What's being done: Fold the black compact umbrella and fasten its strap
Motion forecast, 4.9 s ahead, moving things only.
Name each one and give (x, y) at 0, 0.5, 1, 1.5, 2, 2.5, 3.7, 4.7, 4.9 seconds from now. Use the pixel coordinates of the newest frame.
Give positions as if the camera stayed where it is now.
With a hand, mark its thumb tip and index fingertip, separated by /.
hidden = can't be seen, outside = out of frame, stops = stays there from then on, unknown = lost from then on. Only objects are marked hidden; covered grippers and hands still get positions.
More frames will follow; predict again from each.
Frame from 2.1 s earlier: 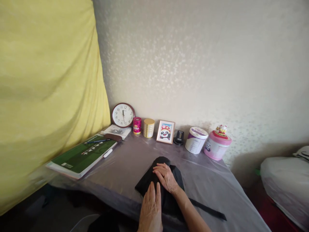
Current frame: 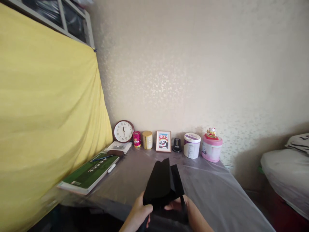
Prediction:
black compact umbrella: (163, 185) (169, 191) (168, 191) (166, 189) (164, 188) (163, 187) (166, 191) (163, 190) (162, 189)
left hand: (151, 208)/(150, 191) (154, 217)/(150, 192) (154, 215)/(150, 191) (155, 216)/(152, 192) (153, 212)/(152, 197) (151, 222)/(158, 193) (151, 218)/(157, 188) (152, 219)/(155, 189) (153, 220)/(155, 193)
right hand: (165, 197)/(163, 197) (183, 186)/(179, 185) (175, 183)/(176, 184) (156, 171)/(157, 173) (155, 172)/(154, 175) (151, 184)/(148, 186) (183, 174)/(182, 176) (162, 167)/(161, 167) (158, 168)/(158, 167)

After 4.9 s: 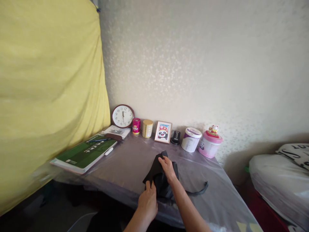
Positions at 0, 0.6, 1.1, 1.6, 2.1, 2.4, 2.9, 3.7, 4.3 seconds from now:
left hand: (150, 204)/(154, 180) (153, 198)/(149, 181) (154, 199)/(162, 178) (163, 190)/(165, 187) (157, 192)/(158, 179) (157, 192)/(158, 177) (155, 192)/(157, 176) (150, 198)/(156, 174) (150, 196)/(155, 173)
right hand: (159, 157)/(159, 156) (155, 161)/(157, 158) (154, 162)/(154, 160) (152, 163)/(149, 167) (154, 169)/(149, 168) (158, 164)/(154, 162) (162, 154)/(160, 154) (178, 171)/(176, 175) (174, 166)/(174, 173)

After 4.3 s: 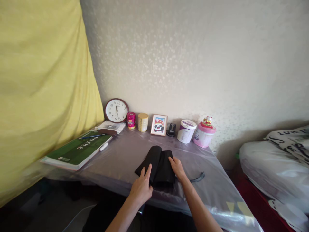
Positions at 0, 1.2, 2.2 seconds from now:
left hand: (147, 186)/(151, 164) (148, 187)/(146, 171) (146, 186)/(153, 168)
right hand: (169, 157)/(169, 163) (150, 152)/(150, 149) (154, 156)/(151, 152)

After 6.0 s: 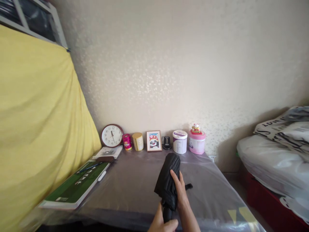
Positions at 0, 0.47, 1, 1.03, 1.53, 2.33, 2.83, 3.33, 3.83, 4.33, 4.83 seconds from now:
black compact umbrella: (168, 182) (172, 179) (174, 179) (174, 180) (173, 181) (171, 182) (169, 182) (164, 184) stops
left hand: (174, 221)/(169, 204) (169, 220)/(160, 193) (176, 217)/(164, 190) (176, 217)/(164, 189) (173, 219)/(163, 191) (170, 214)/(165, 188) (167, 205)/(157, 183) (157, 205)/(156, 183) (159, 203)/(156, 183) (158, 206)/(159, 185) (158, 209)/(158, 189)
right hand: (173, 171)/(174, 167) (171, 170)/(178, 164) (172, 171)/(177, 167) (172, 171)/(177, 167) (170, 173)/(175, 170) (171, 173)/(172, 172) (166, 175)/(169, 174) (163, 181)/(167, 173) (163, 185)/(163, 186) (165, 184)/(165, 184) (159, 182)/(157, 180)

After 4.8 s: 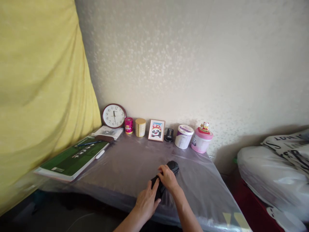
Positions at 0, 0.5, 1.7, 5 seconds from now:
black compact umbrella: (164, 179) (163, 181) (163, 181) (167, 168)
left hand: (155, 200)/(158, 180) (150, 204)/(153, 179) (148, 203)/(154, 180) (162, 187)/(162, 178)
right hand: (160, 174)/(157, 172) (166, 169)/(163, 167) (177, 180)/(174, 175) (182, 177)/(182, 181)

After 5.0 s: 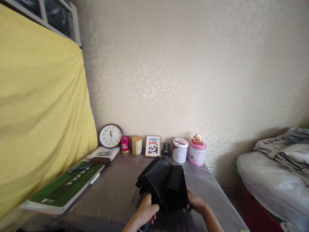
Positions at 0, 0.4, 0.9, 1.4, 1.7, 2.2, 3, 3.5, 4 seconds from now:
black compact umbrella: (163, 185) (167, 191) (167, 193) (174, 202) (174, 204) (174, 204) (172, 205) stops
left hand: (159, 207)/(159, 197) (157, 213)/(156, 195) (153, 215)/(156, 201) (153, 221)/(156, 195) (151, 225)/(155, 199) (153, 227)/(156, 202) outside/(163, 215) (159, 230)/(167, 210) (158, 229)/(166, 207)
right hand: (179, 193)/(180, 198) (199, 216)/(197, 218) (214, 226)/(211, 227) (212, 224)/(207, 226) (200, 199)/(196, 193) (175, 182)/(170, 182) (160, 185)/(157, 183) (157, 197)/(154, 202) (162, 182)/(162, 185)

